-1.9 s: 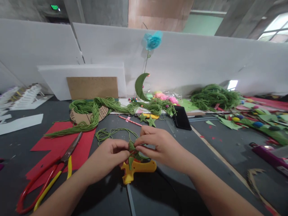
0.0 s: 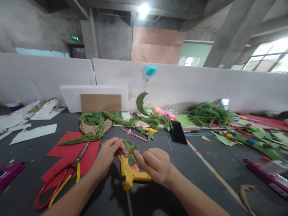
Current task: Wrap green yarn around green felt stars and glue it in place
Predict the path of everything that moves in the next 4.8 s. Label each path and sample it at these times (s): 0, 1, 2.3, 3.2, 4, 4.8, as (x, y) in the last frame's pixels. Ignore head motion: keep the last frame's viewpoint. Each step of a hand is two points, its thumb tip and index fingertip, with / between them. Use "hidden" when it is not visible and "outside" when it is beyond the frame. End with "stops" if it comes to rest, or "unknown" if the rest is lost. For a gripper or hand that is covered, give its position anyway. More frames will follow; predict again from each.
yarn-wrapped green star: (130, 151) (117, 151) (129, 145) (127, 145) (130, 146) (131, 150)
loose green yarn strand: (126, 143) (125, 147) (117, 140) stops
left hand: (124, 141)/(123, 148) (122, 148)/(120, 152) (132, 149)/(133, 149) (127, 146)/(123, 150) (133, 150)/(132, 151) (132, 155)/(132, 154)
right hand: (140, 158)/(135, 156) (134, 154)/(135, 155) (134, 147)/(137, 151) (135, 148)/(133, 150) (136, 146)/(133, 149) (136, 150)/(135, 151)

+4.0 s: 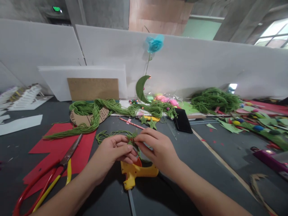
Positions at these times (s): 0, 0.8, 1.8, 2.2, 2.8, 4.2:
left hand: (136, 146)/(134, 147) (134, 152)/(134, 151) (137, 148)/(134, 147) (134, 146)/(133, 141) (134, 144)/(135, 144) (132, 149)/(133, 150)
right hand: (139, 141)/(135, 144) (140, 145)/(138, 147) (140, 143)/(141, 144) (140, 140)/(140, 143) (141, 153)/(134, 150) (139, 142)/(142, 145)

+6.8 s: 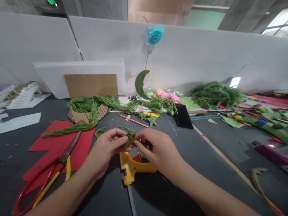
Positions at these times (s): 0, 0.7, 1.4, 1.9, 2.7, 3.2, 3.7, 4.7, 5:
yarn-wrapped green star: (130, 140) (132, 138) (132, 139) (132, 140) (132, 139) (130, 139) (127, 134) (132, 137) (132, 137)
loose green yarn strand: (113, 129) (113, 129) (113, 130) (113, 129) (112, 129) (113, 130) (136, 146) (112, 129) (113, 129)
left hand: (129, 138)/(127, 136) (128, 137)/(126, 136) (129, 136)/(129, 139) (130, 136)/(131, 143) (130, 136)/(130, 139) (129, 136)/(131, 140) (125, 131)/(125, 134) (129, 136)/(131, 138) (130, 136)/(132, 137)

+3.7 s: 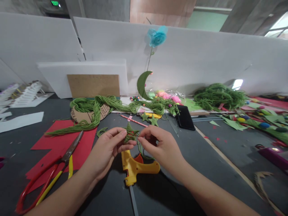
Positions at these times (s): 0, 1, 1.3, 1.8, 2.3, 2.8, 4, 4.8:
yarn-wrapped green star: (130, 134) (135, 137) (136, 138) (134, 136) (134, 136) (134, 141) (134, 137) (133, 136)
loose green yarn strand: (140, 147) (116, 129) (116, 129) (115, 131) (116, 131) (116, 131) (116, 130) (141, 148)
left hand: (128, 132)/(129, 135) (133, 136)/(134, 138) (134, 137)/(136, 138) (137, 142)/(140, 141) (135, 140)/(135, 148) (133, 140)/(128, 150) (134, 141)/(134, 141) (133, 140)/(133, 141)
right hand: (141, 138)/(141, 141) (140, 138)/(140, 141) (140, 138)/(140, 141) (140, 145)/(140, 146) (138, 145)/(140, 151) (141, 140)/(141, 143) (141, 138)/(143, 146) (141, 135)/(142, 138)

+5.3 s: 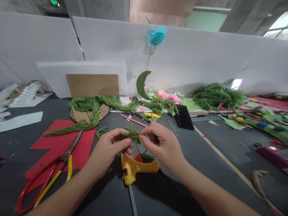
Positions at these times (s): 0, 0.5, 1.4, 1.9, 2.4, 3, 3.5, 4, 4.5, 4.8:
yarn-wrapped green star: (133, 134) (134, 137) (138, 132) (131, 138) (133, 145) (135, 140) (135, 140) (137, 135) (132, 136) (131, 137)
loose green yarn strand: (140, 147) (115, 129) (116, 130) (115, 131) (115, 131) (115, 130) (115, 130) (139, 148) (115, 131) (115, 131)
left hand: (133, 140)/(131, 138) (133, 142)/(131, 139) (132, 135)/(133, 142) (131, 140)/(131, 149) (130, 147)/(128, 155) (133, 140)/(134, 147) (132, 138)/(131, 146) (129, 133)/(130, 137) (134, 142)/(132, 151) (129, 141)/(128, 151)
right hand: (143, 135)/(141, 140) (142, 135)/(140, 138) (145, 135)/(142, 137) (136, 145)/(132, 146) (138, 145)/(136, 139) (140, 142)/(139, 136) (141, 140)/(142, 144) (142, 136)/(145, 139) (136, 146)/(136, 147) (135, 145)/(133, 147)

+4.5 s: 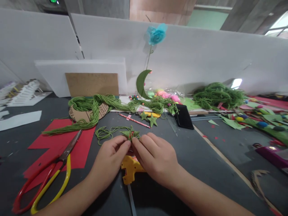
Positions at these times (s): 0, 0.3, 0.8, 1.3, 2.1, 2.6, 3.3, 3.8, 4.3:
yarn-wrapped green star: (131, 136) (130, 136) (131, 146) (134, 145) (134, 141) (134, 138) (132, 136) (135, 133) (125, 140)
left hand: (133, 141)/(131, 151) (128, 140)/(126, 151) (127, 147)/(123, 156) (131, 145)/(131, 153) (132, 138)/(132, 143) (131, 137)/(130, 141) (129, 137)/(130, 138) (123, 131)/(132, 140) (129, 133)/(127, 145)
right hand: (135, 146)/(135, 146) (134, 144)/(131, 146) (139, 148)/(138, 149) (139, 146)/(139, 149) (138, 141)/(142, 145) (138, 131)/(138, 136) (136, 134)/(138, 138) (142, 136)/(139, 141) (132, 152)/(129, 147)

